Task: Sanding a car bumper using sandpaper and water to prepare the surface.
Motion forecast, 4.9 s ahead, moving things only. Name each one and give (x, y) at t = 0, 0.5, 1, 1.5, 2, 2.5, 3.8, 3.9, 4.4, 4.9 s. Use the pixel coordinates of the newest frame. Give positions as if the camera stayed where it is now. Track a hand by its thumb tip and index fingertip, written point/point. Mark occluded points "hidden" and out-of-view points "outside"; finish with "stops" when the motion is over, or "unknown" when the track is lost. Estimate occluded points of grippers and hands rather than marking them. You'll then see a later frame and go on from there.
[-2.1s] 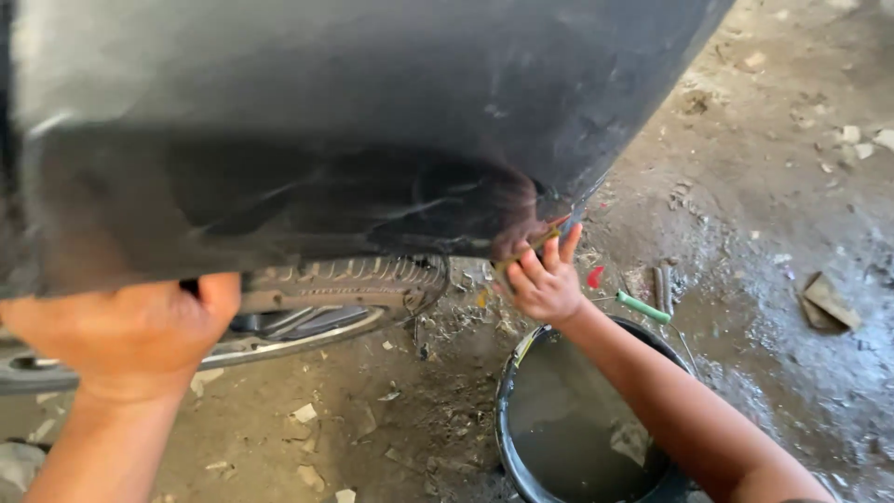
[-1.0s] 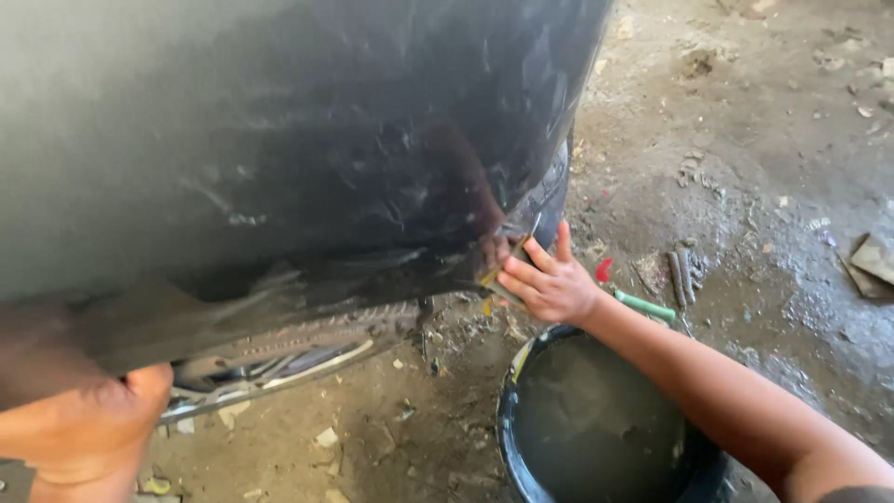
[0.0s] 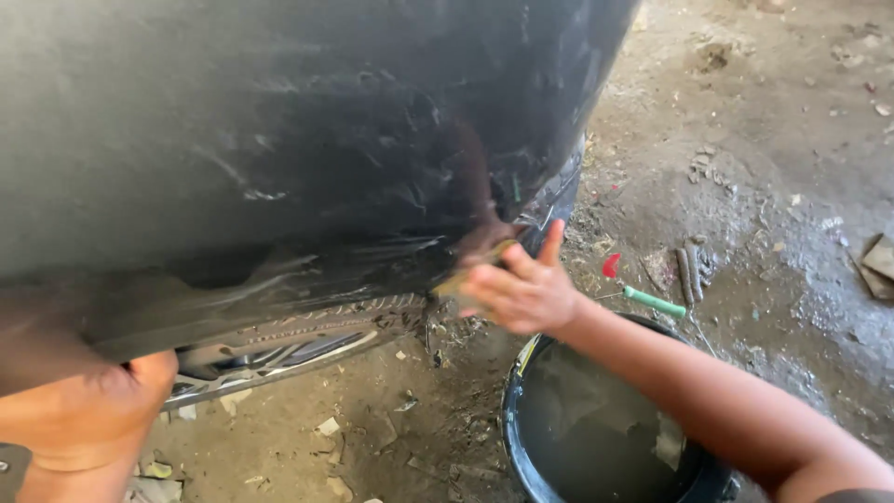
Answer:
folded grey sandpaper: (475, 272) (520, 283) (471, 286) (507, 285) (514, 264) (444, 288) (362, 269) (492, 275) (412, 273) (270, 263)
left hand: (115, 296)/(109, 308) (134, 300)/(101, 321) (134, 305)/(103, 326) (136, 338)/(110, 321) (127, 325)/(77, 336) (116, 315)/(74, 324) (131, 310)/(88, 278) (125, 309)/(93, 285) (122, 330)/(109, 314) (127, 314)/(109, 300)
right hand: (464, 311)/(454, 288) (501, 318)/(498, 284) (457, 318)/(461, 290) (487, 314)/(492, 281) (481, 292)/(497, 269) (427, 332)/(431, 292) (362, 329)/(328, 300) (453, 308)/(439, 279) (391, 331)/(360, 300) (296, 339)/(240, 301)

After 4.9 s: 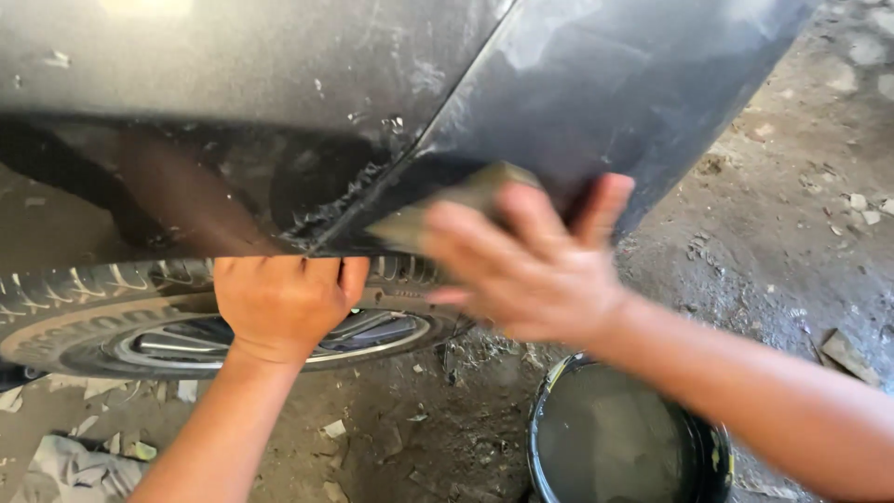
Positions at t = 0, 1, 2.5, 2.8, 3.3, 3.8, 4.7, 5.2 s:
folded grey sandpaper: (450, 212) (440, 228) (553, 436) (580, 409) (586, 374) (564, 389) (573, 411) (575, 410)
beige wet rag: hidden hidden hidden (600, 402) (644, 413) (634, 372) (562, 258) (622, 417)
left hand: (337, 230)/(332, 216) (324, 241)/(318, 230) (528, 440)/(549, 393) (554, 419)/(571, 392) (621, 418)/(595, 393) (594, 446)/(578, 410) (582, 453)/(577, 429) (586, 449)/(583, 432)
right hand: (437, 282)/(439, 232) (423, 295)/(415, 251) (554, 422)/(544, 429) (593, 429)/(592, 405) (656, 417)/(636, 401) (658, 385)/(639, 360) (521, 268)/(507, 244) (638, 422)/(621, 403)

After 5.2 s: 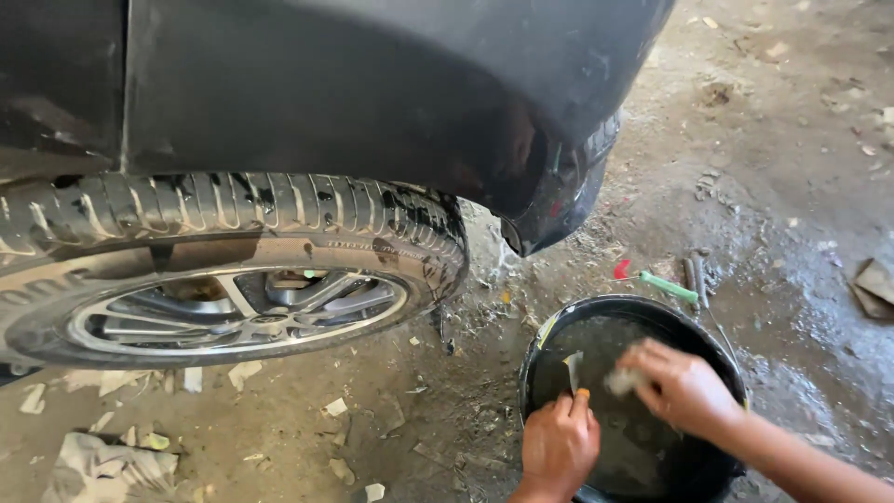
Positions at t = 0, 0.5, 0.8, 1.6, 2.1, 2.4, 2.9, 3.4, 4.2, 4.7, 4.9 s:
folded grey sandpaper: (573, 370) (572, 373) (572, 370) (574, 366) (592, 387) (604, 399) (580, 364) (577, 365) (570, 371) (570, 370) (565, 366)
beige wet rag: (627, 377) (632, 336) (483, 64) (625, 369) (666, 419) (653, 404) (636, 386) (594, 173) (624, 386) (647, 322) (609, 161)
left hand: (585, 411)/(582, 393) (583, 412)/(581, 395) (584, 411)/(582, 393) (580, 409)/(581, 388) (589, 417)/(599, 409) (587, 411)/(593, 399) (577, 406)/(581, 393) (571, 408)/(581, 393) (565, 413)/(576, 400) stops
right hand: (645, 382)/(625, 362) (635, 333)/(611, 322) (501, 65)/(499, 37) (646, 377)/(620, 356) (602, 398)/(602, 384) (622, 418)/(623, 406) (642, 395)/(629, 386) (580, 177)/(607, 169) (632, 407)/(618, 378) (674, 336)/(650, 303) (671, 206)/(653, 150)

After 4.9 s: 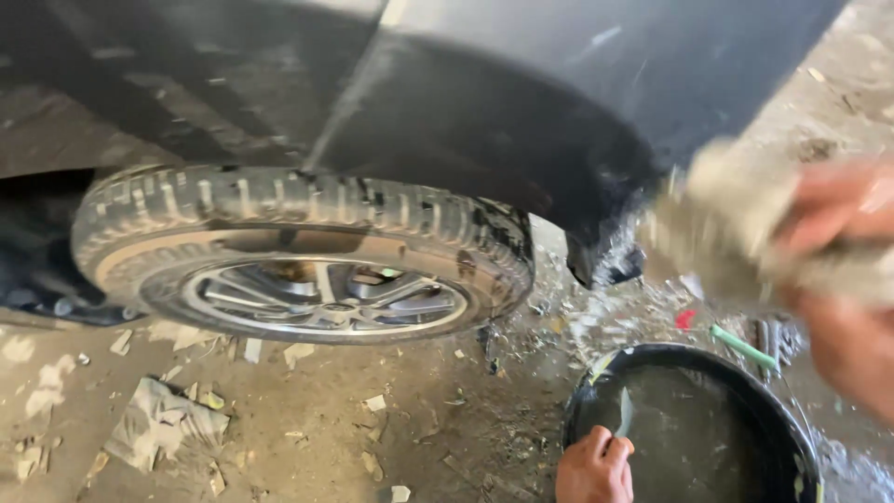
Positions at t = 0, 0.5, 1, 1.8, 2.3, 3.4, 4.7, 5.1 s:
folded grey sandpaper: (623, 412) (629, 416) (630, 414) (621, 417) (625, 425) (585, 408) (627, 415) (705, 344)
beige wet rag: (726, 224) (415, 174) (718, 452) (753, 259) (500, 6) (562, 326) (603, 477) (603, 477)
black bucket with green handle grip: (689, 450) (689, 450) (689, 450) (689, 450) (689, 450) (689, 450) (689, 450) (710, 449)
left hand: (623, 458)/(626, 454) (626, 463)/(630, 459) (630, 460)/(630, 456) (616, 456)/(618, 456) (618, 472)/(624, 466) (572, 448)/(590, 442) (605, 442)/(589, 407) (630, 448)/(625, 420)
right hand: (788, 278)/(775, 220) (413, 151)/(362, 215) (727, 477)/(698, 443) (795, 310)/(781, 231) (504, 22)/outside (673, 330)/(672, 305) (659, 423)/(657, 412) (716, 356)/(735, 353)

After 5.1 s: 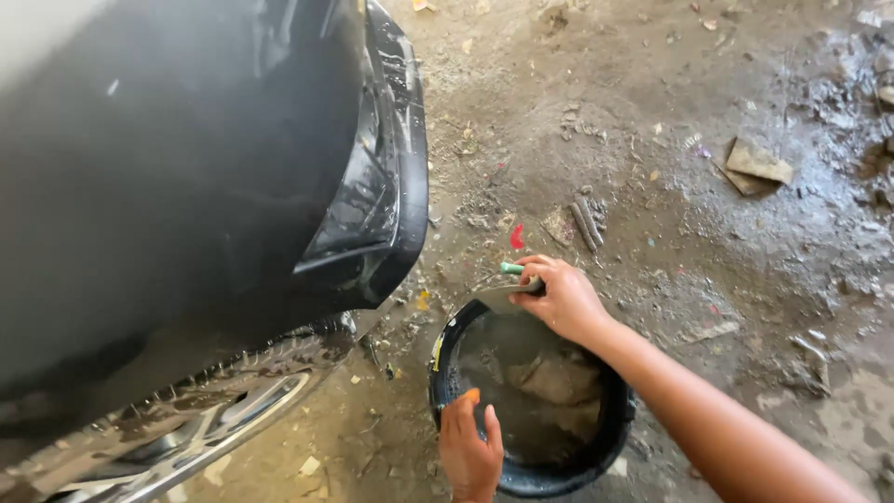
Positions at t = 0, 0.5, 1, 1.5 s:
folded grey sandpaper: (503, 298) (575, 357) (616, 371) (739, 295)
black bucket with green handle grip: (532, 391) (604, 296) (607, 298) (710, 282)
left hand: (490, 411)/(475, 392) (569, 352)/(549, 323) (542, 335)/(554, 321) (630, 269)/(638, 279)
right hand: (515, 303)/(529, 292) (607, 358)/(614, 351) (634, 367)/(635, 381) (733, 305)/(751, 335)

